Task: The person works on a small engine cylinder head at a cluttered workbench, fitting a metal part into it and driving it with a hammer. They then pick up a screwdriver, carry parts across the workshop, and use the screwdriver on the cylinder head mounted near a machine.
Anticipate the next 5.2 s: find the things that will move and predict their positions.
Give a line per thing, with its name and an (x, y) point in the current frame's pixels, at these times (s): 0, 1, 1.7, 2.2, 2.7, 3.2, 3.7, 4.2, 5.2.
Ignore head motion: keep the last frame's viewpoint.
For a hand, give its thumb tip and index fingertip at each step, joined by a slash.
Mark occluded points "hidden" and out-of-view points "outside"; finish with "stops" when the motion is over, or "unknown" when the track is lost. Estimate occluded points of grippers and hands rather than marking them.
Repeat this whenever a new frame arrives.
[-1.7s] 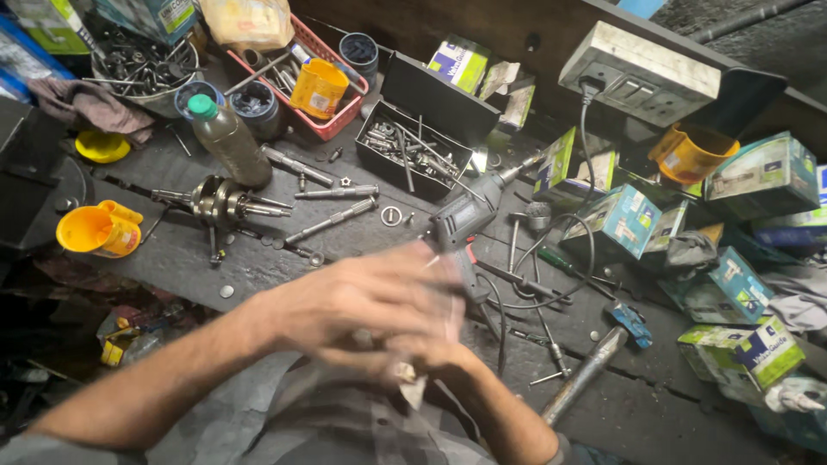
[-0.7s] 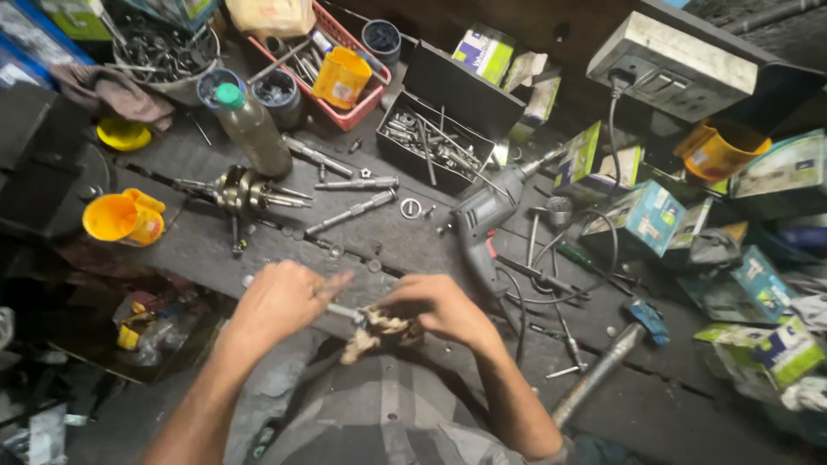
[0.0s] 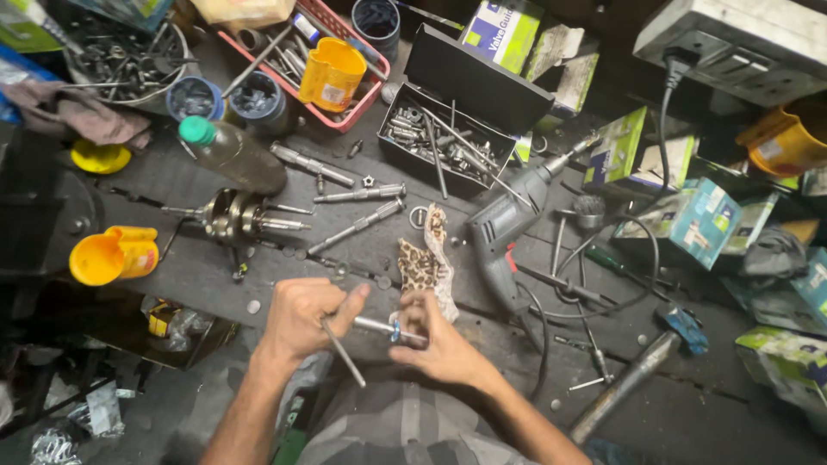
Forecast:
steel T-handle tool: (355, 323) (357, 305) (350, 300) (355, 309) (341, 339) (301, 392) (225, 464) outside outside
blue valve seat cutter: (394, 332) (386, 333) (382, 322) (390, 330) (381, 345) (351, 364) (298, 396) hidden hidden
left hand: (364, 288)/(328, 317) (360, 282)/(334, 299) (354, 272)/(326, 294) (356, 279)/(323, 303) (346, 302)/(308, 332) (277, 364)/(282, 384) (183, 435)/(204, 448) outside outside
right hand: (396, 355)/(403, 315) (377, 369)/(378, 346) (391, 365)/(389, 323) (387, 357)/(385, 348) (389, 351)/(379, 344) (381, 367)/(359, 354) (279, 403)/(300, 408) (383, 244)/(378, 227) (261, 198)/(316, 197)

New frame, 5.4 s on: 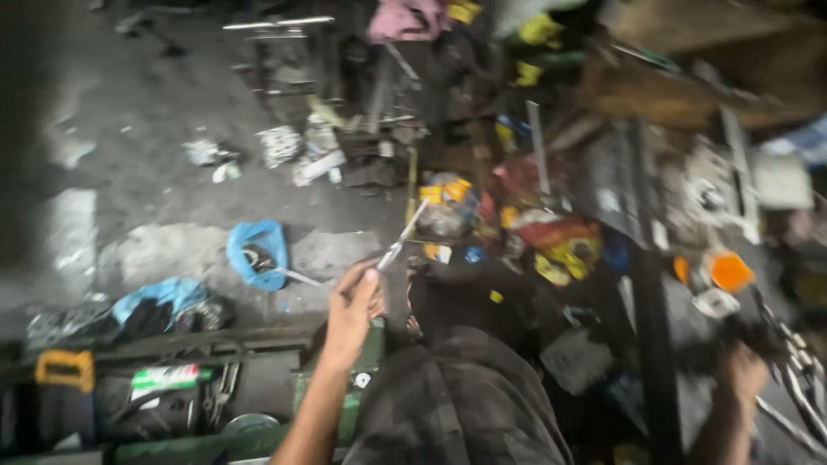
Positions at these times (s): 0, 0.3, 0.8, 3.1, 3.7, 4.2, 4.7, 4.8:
steel T-handle tool: (388, 258) (346, 196) (252, 199) (37, 186) outside outside outside outside
left hand: (375, 274)/(386, 264) (330, 211)/(343, 205) (237, 203)/(252, 208) (30, 185)/(42, 194) outside outside outside outside
right hand: (740, 315)/(733, 325) (683, 290)/(684, 307) (388, 221)/(400, 231) unknown

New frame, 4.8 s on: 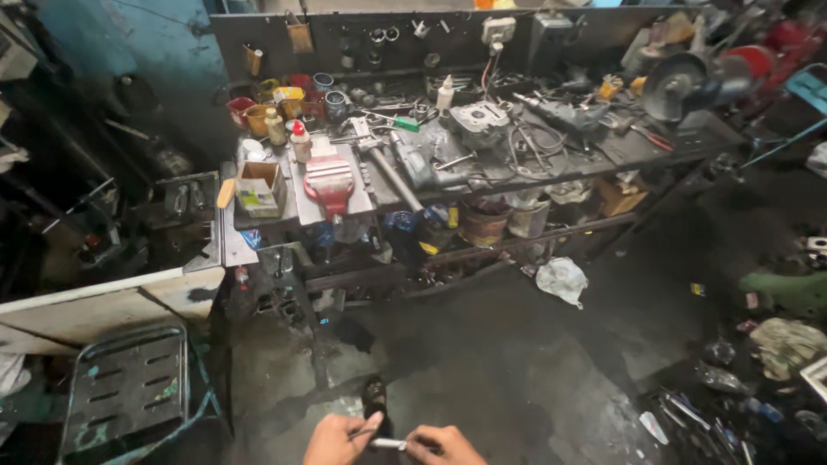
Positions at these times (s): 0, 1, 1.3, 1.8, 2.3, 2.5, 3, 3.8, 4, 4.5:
steel T-handle tool: (385, 443) (436, 221) (442, 183) (401, 168) (401, 188) (405, 200) (411, 193) (401, 194) (398, 188) (468, 155)
small steel valve seat cutter: hidden hidden hidden hidden hidden hidden hidden (474, 120) (480, 128) (497, 130)
left hand: (379, 420)/(365, 433) (449, 228)/(437, 233) (453, 189)/(440, 194) (407, 173)/(398, 168) (406, 192)/(397, 189) (408, 203)/(399, 198) (411, 192)/(403, 192) (405, 197)/(398, 192) (404, 191)/(396, 187) (472, 159)/(465, 152)
right hand: (410, 446)/(410, 445) (510, 289)/(511, 293) (532, 254)/(530, 257) (527, 208)/(523, 212) (494, 114)/(491, 114) (455, 82)/(452, 82) (429, 95)/(435, 92) (476, 120)/(471, 118) (482, 129)/(476, 126) (502, 133)/(495, 127)

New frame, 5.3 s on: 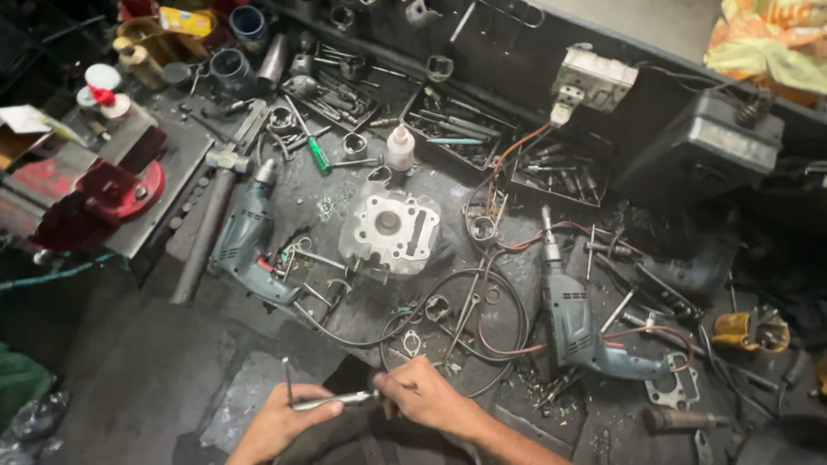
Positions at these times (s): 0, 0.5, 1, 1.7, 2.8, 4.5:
steel T-handle tool: (326, 402) (300, 418) (252, 393) (221, 396) (216, 372) (283, 367)
small steel valve seat cutter: (375, 394) (351, 392) (293, 357) (251, 351) (229, 346) (309, 350)
left hand: (335, 409)/(335, 407) (313, 423)/(313, 414) (260, 396)/(256, 386) (227, 397)/(233, 392) (211, 392)/(222, 385) (260, 356)/(264, 373)
right hand: (381, 376)/(387, 397) (352, 363)/(382, 407) (408, 114)/(411, 103) (423, 127)/(421, 115) (419, 110)/(426, 97) (354, 310)/(338, 296)

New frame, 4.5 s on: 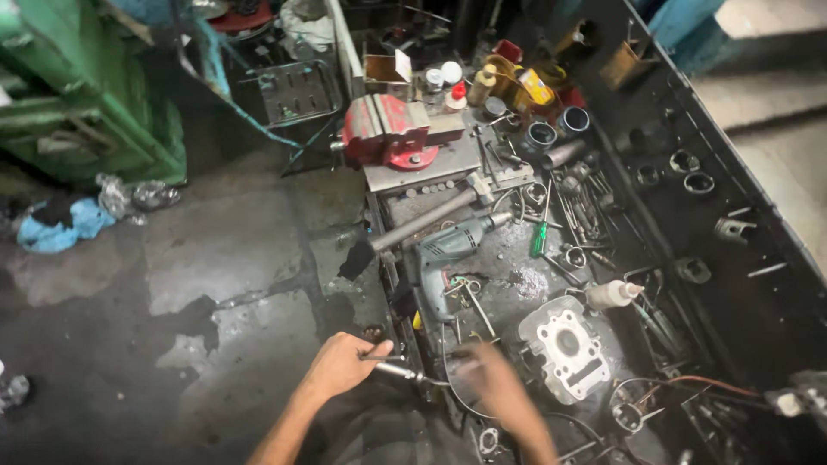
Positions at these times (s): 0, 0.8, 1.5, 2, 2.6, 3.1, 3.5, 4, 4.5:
steel T-handle tool: (392, 369) (259, 404) outside outside outside outside outside outside outside
small steel valve seat cutter: (420, 377) (292, 399) (21, 370) outside outside outside outside outside outside
left hand: (388, 347)/(372, 358) (247, 381)/(249, 392) outside outside outside outside outside outside outside
right hand: (468, 378)/(463, 355) (322, 369)/(343, 403) (33, 342)/(61, 365) outside outside outside outside outside outside

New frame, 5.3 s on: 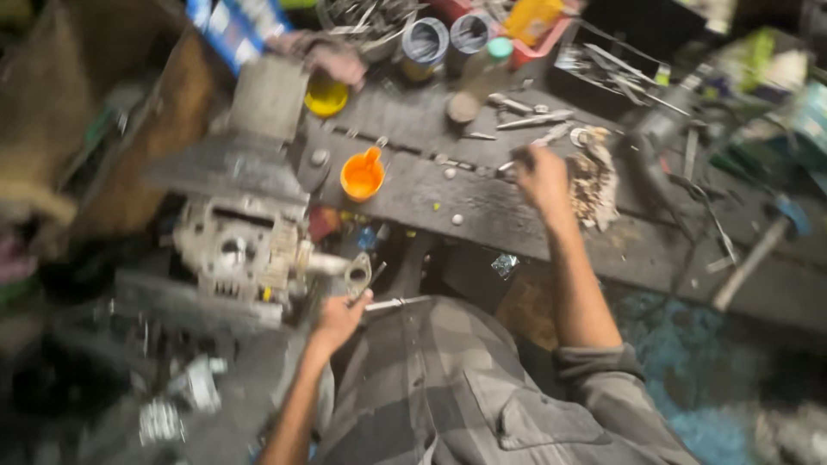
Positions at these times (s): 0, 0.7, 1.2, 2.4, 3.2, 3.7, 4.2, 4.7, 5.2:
steel T-handle tool: (380, 305) (363, 363) (338, 306) (282, 242) (251, 241) (248, 248) (237, 256) (224, 267) (244, 262)
small steel valve seat cutter: (402, 302) (371, 331) (303, 254) hidden hidden hidden hidden hidden hidden
left hand: (375, 291)/(365, 304) (342, 380)/(359, 369) (389, 349)/(337, 326) (144, 286)/(103, 278) (117, 321)/(114, 300) (291, 356)/(284, 326) (218, 198)/(144, 112) (267, 319)/(264, 327) (235, 391)/(183, 309)
right hand: (510, 156)/(510, 144) (448, 286)/(434, 284) (348, 386)/(279, 307) (295, 253)/(283, 241) (274, 166)/(259, 93) (279, 244)/(232, 244) (273, 269)/(284, 247) (277, 254)/(198, 216) (299, 292)/(284, 270)

